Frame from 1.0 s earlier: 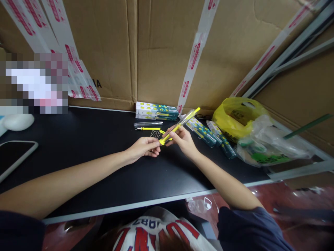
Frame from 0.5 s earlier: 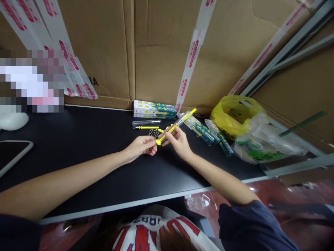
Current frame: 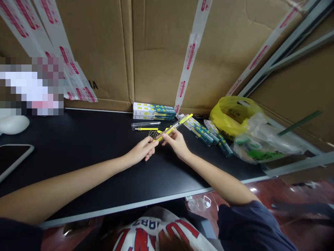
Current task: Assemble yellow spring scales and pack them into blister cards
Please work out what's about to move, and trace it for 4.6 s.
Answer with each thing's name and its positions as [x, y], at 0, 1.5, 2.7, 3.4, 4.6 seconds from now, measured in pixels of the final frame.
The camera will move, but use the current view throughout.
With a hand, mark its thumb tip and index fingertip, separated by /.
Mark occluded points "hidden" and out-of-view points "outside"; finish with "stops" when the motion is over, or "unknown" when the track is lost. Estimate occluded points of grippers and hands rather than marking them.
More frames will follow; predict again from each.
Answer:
clear and yellow spring scale tube: [174, 128] [157, 127] stops
left hand: [159, 141]/[153, 146] [139, 127]/[137, 136] [138, 127]/[137, 135] [138, 127]/[138, 135] [138, 123]/[137, 135]
right hand: [162, 135]/[163, 134] [187, 134]/[185, 133] [179, 125]/[180, 123] [177, 125]/[178, 123] [175, 127]/[178, 126]

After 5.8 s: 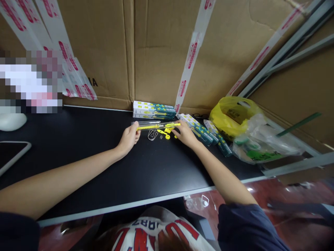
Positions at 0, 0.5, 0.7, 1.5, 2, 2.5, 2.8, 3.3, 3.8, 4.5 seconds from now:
yellow tube end cap: [177, 124] [182, 119] [183, 119] [180, 121] [178, 123] [179, 127] [181, 129] [178, 125] stops
right hand: [172, 131]/[170, 127] [183, 118]/[183, 116] [185, 118]/[184, 115] [181, 123]/[182, 118] [178, 125]/[180, 122] [180, 120]/[182, 129] [180, 119]/[181, 135] [179, 120]/[179, 125] [178, 124]/[180, 124] [180, 122]/[182, 127]

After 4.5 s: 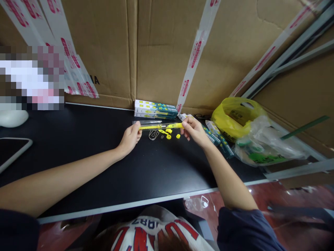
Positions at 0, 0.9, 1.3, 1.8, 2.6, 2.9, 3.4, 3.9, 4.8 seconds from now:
right hand: [182, 122]/[184, 127] [181, 127]/[183, 123] [184, 124]/[185, 122] [183, 127]/[186, 120] [182, 127]/[185, 121] [181, 127]/[184, 121] [183, 121]/[184, 121] [182, 124]/[182, 121] [183, 120]/[185, 124]

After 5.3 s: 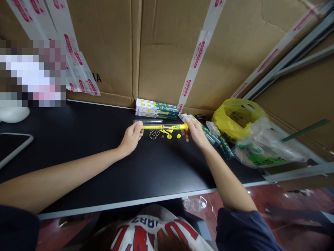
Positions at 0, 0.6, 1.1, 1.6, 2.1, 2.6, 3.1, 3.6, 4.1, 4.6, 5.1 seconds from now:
yellow tube end cap: [184, 127] [185, 129] [183, 127] [181, 125] [182, 124] [182, 123] [178, 126] [178, 127] [179, 122] stops
small round yellow nut: [178, 136] [178, 136] [178, 136] [178, 136] [178, 136] [178, 136] [178, 136] [178, 136] [178, 136] [179, 129] [186, 123]
right hand: [185, 118]/[184, 129] [186, 117]/[188, 134] [184, 119]/[183, 130] [183, 122]/[186, 124] [184, 122]/[186, 123] [182, 127]/[184, 121] [181, 125]/[181, 125] [180, 124]/[180, 126] [184, 124]/[182, 122] [179, 131]/[180, 130] [184, 125]/[186, 122]

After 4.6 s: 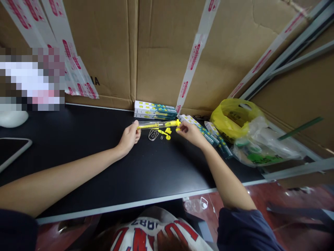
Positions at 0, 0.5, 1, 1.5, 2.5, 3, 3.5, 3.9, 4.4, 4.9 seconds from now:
yellow tube end cap: [176, 123] [178, 125] [177, 125] [177, 125] [179, 130] [177, 126] [177, 129] [178, 130] [177, 126] [177, 128]
small round yellow nut: [178, 130] [184, 124] [182, 125] [182, 125] [183, 129] [181, 125] [181, 129] [183, 131] [181, 125] [182, 128]
right hand: [178, 132]/[179, 130] [183, 125]/[184, 123] [182, 126]/[183, 124] [181, 125]/[183, 125] [185, 120]/[186, 136] [180, 126]/[182, 125] [181, 124]/[182, 132] [183, 122]/[183, 139] [180, 128]/[183, 124] [181, 124]/[182, 131]

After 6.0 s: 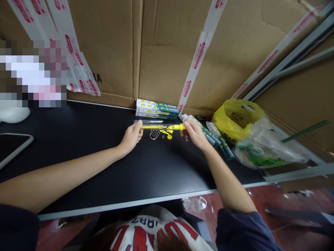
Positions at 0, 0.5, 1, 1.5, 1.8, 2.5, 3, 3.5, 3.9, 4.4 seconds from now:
left hand: [142, 120]/[139, 132] [146, 123]/[145, 130] [146, 123]/[146, 132] [145, 120]/[142, 139] [144, 120]/[143, 137] [146, 122]/[143, 128] stops
right hand: [183, 123]/[183, 130] [179, 129]/[180, 122] [179, 131]/[182, 124] [179, 132]/[183, 125] [178, 133]/[182, 125] [178, 132]/[182, 125] [177, 133]/[181, 126] stops

